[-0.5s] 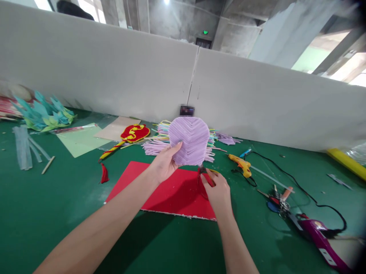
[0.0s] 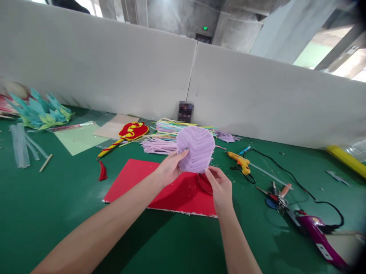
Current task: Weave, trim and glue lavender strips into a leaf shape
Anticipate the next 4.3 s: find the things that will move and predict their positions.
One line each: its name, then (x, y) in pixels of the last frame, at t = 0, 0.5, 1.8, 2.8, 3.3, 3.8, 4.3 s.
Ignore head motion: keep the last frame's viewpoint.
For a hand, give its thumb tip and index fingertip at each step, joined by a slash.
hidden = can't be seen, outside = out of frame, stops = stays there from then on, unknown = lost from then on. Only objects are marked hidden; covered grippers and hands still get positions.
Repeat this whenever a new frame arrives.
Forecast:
lavender woven leaf: (196, 149) (194, 149) (197, 153) (189, 151) (189, 152) (192, 157) (197, 170)
left hand: (189, 151)/(192, 148) (188, 151)/(191, 148) (191, 155)/(195, 152) (180, 148)/(187, 145) (175, 142)/(183, 146) (187, 158)/(190, 153) (195, 167)/(197, 164)
right hand: (206, 171)/(205, 168) (206, 170)/(204, 169) (211, 168)/(205, 165) (198, 170)/(195, 172) (197, 171)/(195, 173) (207, 167)/(202, 168) (211, 167)/(209, 163)

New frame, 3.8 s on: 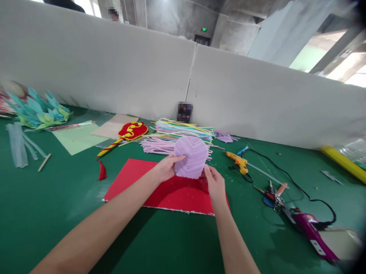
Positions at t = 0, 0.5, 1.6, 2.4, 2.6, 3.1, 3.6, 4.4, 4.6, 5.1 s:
lavender woven leaf: (191, 157) (196, 169) (196, 171) (197, 173) (197, 173) (197, 172) (195, 172) (179, 169) (176, 173) (166, 175)
left hand: (186, 157)/(189, 153) (194, 166)/(196, 164) (196, 173)/(197, 166) (197, 176)/(199, 167) (197, 176)/(199, 168) (197, 175)/(198, 167) (196, 166)/(196, 166) (175, 160)/(178, 161) (173, 163)/(177, 164) (168, 173)/(166, 163)
right hand: (206, 167)/(201, 167) (210, 167)/(208, 163) (212, 166)/(208, 166) (212, 166)/(209, 165) (212, 166)/(209, 165) (211, 167)/(208, 164) (210, 167)/(207, 165) (228, 164)/(223, 165) (243, 166)/(244, 167) (237, 161)/(240, 166)

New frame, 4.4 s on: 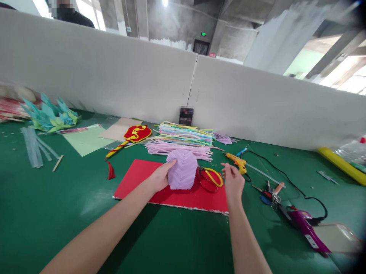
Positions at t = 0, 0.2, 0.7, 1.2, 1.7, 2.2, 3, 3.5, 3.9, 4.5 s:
lavender woven leaf: (182, 169) (180, 172) (170, 174) stops
yellow hot glue gun: (238, 162) (238, 162) (238, 160) (246, 152) (209, 177) (201, 177) (200, 176) (196, 177) stops
left hand: (179, 160)/(181, 161) (177, 163)/(180, 164) (172, 173)/(169, 163) (170, 172)/(165, 153) (174, 190)/(177, 188) (174, 188)/(179, 189) (174, 188)/(178, 188) (173, 188)/(177, 189) stops
right hand: (228, 164)/(223, 165) (242, 166)/(243, 167) (237, 161)/(239, 167) (245, 158)/(247, 160) (208, 187)/(219, 181) (203, 191)/(213, 184) (204, 192)/(212, 184) (202, 193)/(209, 185) stops

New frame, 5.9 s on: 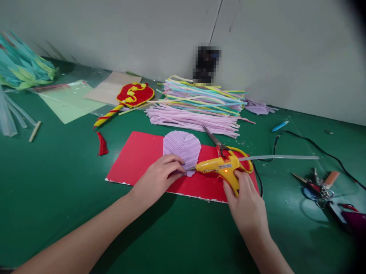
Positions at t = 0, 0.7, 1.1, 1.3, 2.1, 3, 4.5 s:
yellow hot glue gun: (222, 166) (226, 165) (229, 166) (231, 166) (235, 164) (233, 165) (302, 145)
left hand: (181, 173)/(186, 175) (182, 172)/(186, 175) (182, 172)/(186, 175) (182, 173)/(186, 175) (187, 173)/(190, 170) (183, 169)/(188, 168) (181, 169)/(187, 168)
right hand: (226, 181)/(231, 172) (231, 181)/(234, 172) (233, 182)/(237, 172) (233, 181)/(238, 173) (228, 178)/(242, 171) (228, 179)/(242, 170) (291, 152)/(299, 158)

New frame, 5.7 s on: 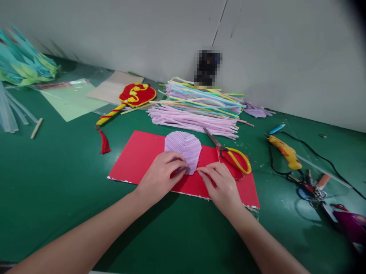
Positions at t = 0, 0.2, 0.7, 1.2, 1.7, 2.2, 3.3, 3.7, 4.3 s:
right hand: (204, 174)/(198, 170) (206, 176)/(195, 169) (206, 174)/(195, 168) (205, 174)/(196, 170) (205, 174)/(196, 169) (205, 173)/(197, 165) stops

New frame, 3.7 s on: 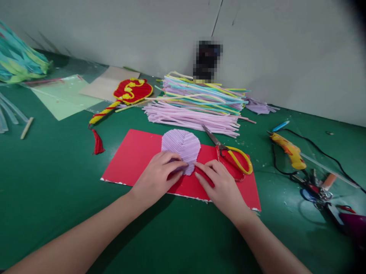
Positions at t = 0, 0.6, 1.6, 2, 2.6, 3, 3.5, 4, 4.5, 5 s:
right hand: (199, 176)/(193, 163) (200, 176)/(193, 166) (199, 175)/(193, 163) (199, 175)/(194, 163) (199, 175)/(194, 164) (198, 175)/(194, 161) (199, 175)/(197, 157) (202, 178)/(193, 171) stops

